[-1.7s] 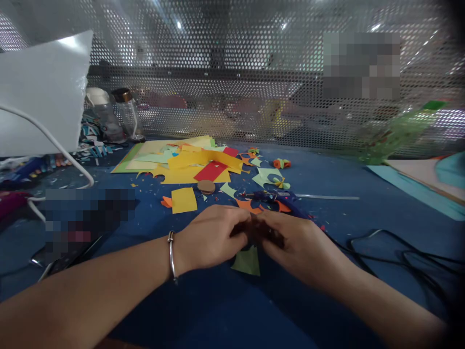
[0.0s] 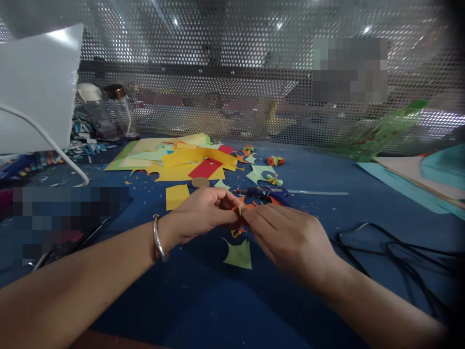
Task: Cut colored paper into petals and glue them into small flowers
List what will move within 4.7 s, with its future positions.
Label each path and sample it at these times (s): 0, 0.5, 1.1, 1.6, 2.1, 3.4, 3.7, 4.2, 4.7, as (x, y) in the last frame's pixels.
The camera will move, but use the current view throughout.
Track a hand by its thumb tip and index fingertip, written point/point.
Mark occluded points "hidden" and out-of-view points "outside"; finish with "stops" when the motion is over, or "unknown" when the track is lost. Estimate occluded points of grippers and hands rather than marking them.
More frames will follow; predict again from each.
blue hot glue gun: (278, 197) (278, 197) (278, 197) (278, 197) (278, 197) (277, 201) (276, 198) (310, 160) (310, 182)
orange paper petal: (236, 208) (235, 210) (236, 209) (237, 220) (237, 214) (222, 202) (218, 199) stops
light green paper petal: (240, 208) (239, 211) (240, 218) (248, 219) (238, 224) (231, 248) stops
left hand: (242, 220)/(244, 211) (243, 218)/(243, 209) (239, 212)/(246, 213) (253, 214)/(245, 213) (239, 212)/(240, 210) (221, 200)/(222, 195) (217, 197)/(216, 192) (218, 193)/(213, 189) (218, 191)/(212, 192)
right hand: (254, 219)/(245, 220) (252, 222)/(243, 221) (252, 221)/(242, 218) (255, 222)/(243, 218) (250, 218)/(240, 217) (283, 202)/(292, 208) (280, 205)/(286, 207) (315, 163)/(308, 173) (293, 191)/(293, 205)

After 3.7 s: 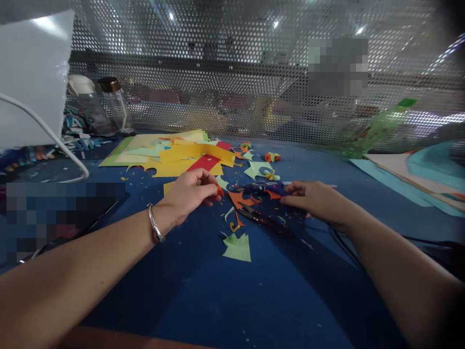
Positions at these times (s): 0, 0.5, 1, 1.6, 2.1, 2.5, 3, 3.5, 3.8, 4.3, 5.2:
blue hot glue gun: (276, 191) (312, 150) (313, 170) (277, 198) (274, 201) (274, 201) (273, 202) (273, 202) (274, 202) (274, 201) (279, 185)
left hand: (218, 190)/(217, 185) (218, 187)/(213, 182) (218, 185)/(213, 185) (221, 189)/(218, 191) (225, 191)/(221, 195) (226, 192)/(223, 196) (226, 192)/(222, 196) (225, 192)/(222, 196) (225, 193)/(222, 196) (226, 193)/(223, 196) (223, 188)/(221, 190)
right hand: (279, 199)/(285, 201) (316, 155)/(308, 165) (294, 182)/(294, 197) (259, 213)/(272, 224) (258, 213)/(260, 218) (259, 213)/(268, 226) (261, 213)/(262, 220) (260, 212)/(264, 221) (261, 212)/(266, 220) (261, 213)/(271, 225) (267, 195)/(291, 214)

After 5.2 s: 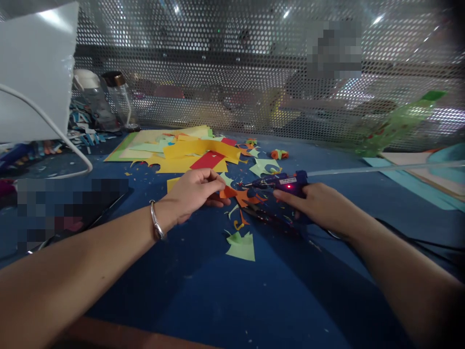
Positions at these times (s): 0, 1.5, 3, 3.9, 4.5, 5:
orange paper petal: (227, 193) (238, 222) (247, 230) (240, 224) stops
light green paper petal: (235, 239) (244, 229) (245, 226) (243, 218) stops
left hand: (227, 185)/(224, 187) (243, 215)/(247, 219) (251, 227)/(253, 223) (246, 215)/(246, 209) (244, 215)/(249, 210) (243, 215)/(250, 210)
right hand: (273, 193)/(299, 214) (258, 226)/(251, 232) (256, 222)/(249, 226) (254, 224)/(246, 217) stops

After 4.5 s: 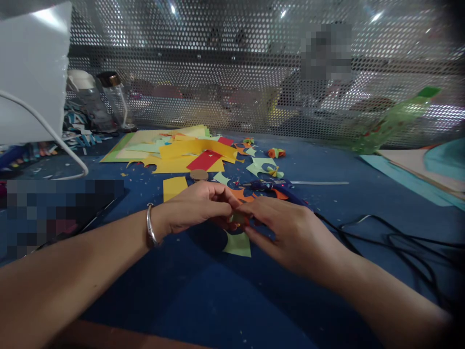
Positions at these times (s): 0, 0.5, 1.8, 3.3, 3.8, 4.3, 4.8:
orange paper petal: (235, 224) (235, 223) (235, 225) (238, 202) (223, 196) (227, 202) (236, 206)
left hand: (237, 215)/(241, 210) (235, 214)/(243, 209) (239, 216)/(243, 216) (239, 207)/(235, 199) (228, 197)/(226, 192) (229, 203)/(231, 198) (234, 209)/(240, 205)
right hand: (249, 223)/(238, 217) (250, 224)/(239, 217) (248, 229)/(241, 226) (244, 217)/(236, 198) (255, 204)/(250, 191) (247, 215)/(242, 217) (240, 216)/(238, 220)

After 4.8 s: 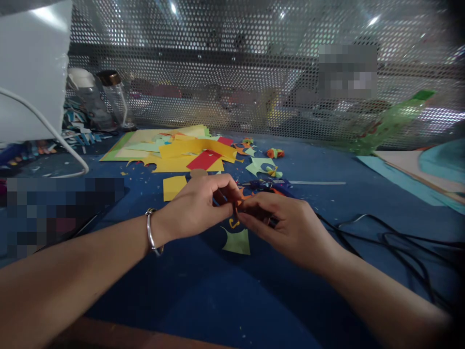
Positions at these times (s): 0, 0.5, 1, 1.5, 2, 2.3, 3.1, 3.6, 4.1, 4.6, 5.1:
orange paper petal: (237, 205) (237, 204) (237, 203) (238, 204) (239, 204) (240, 204) (246, 213) (242, 216) (241, 208) (239, 210) (239, 229)
left hand: (234, 207)/(240, 203) (234, 206)/(241, 204) (234, 205)/(240, 204) (234, 204)/(239, 204) (230, 209)/(240, 207) (233, 211)/(239, 208) (240, 221)/(244, 210) (238, 221)/(243, 211) (233, 215)/(240, 216) (238, 214)/(242, 205) (232, 228)/(239, 217)
right hand: (240, 214)/(238, 218) (240, 216)/(240, 222) (241, 214)/(237, 219) (242, 215)/(239, 220) (248, 218)/(245, 223) (247, 218)/(244, 222) (251, 219)/(247, 224) (250, 222)/(245, 227) (249, 218)/(245, 222) (248, 219)/(242, 222) (246, 230)/(233, 227)

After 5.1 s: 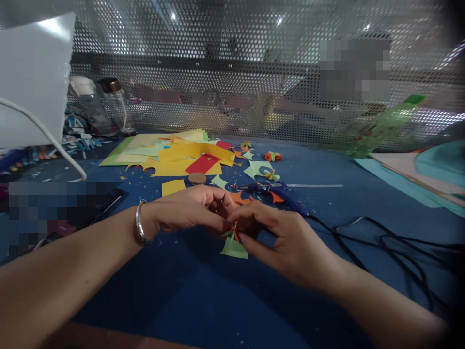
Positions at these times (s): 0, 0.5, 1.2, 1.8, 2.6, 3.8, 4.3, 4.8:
orange paper petal: (235, 233) (237, 237) (241, 202) stops
light green paper petal: (230, 234) (231, 237) (246, 205) stops
left hand: (229, 232)/(236, 221) (233, 228)/(239, 218) (237, 203)/(239, 200) (234, 202)/(238, 202) (234, 204)/(239, 202) (235, 205)/(239, 205) (230, 203)/(237, 203) (230, 205)/(237, 204)
right hand: (242, 234)/(229, 231) (242, 237)/(230, 240) (257, 209)/(250, 203) (255, 209)/(248, 203) (255, 211)/(249, 208) stops

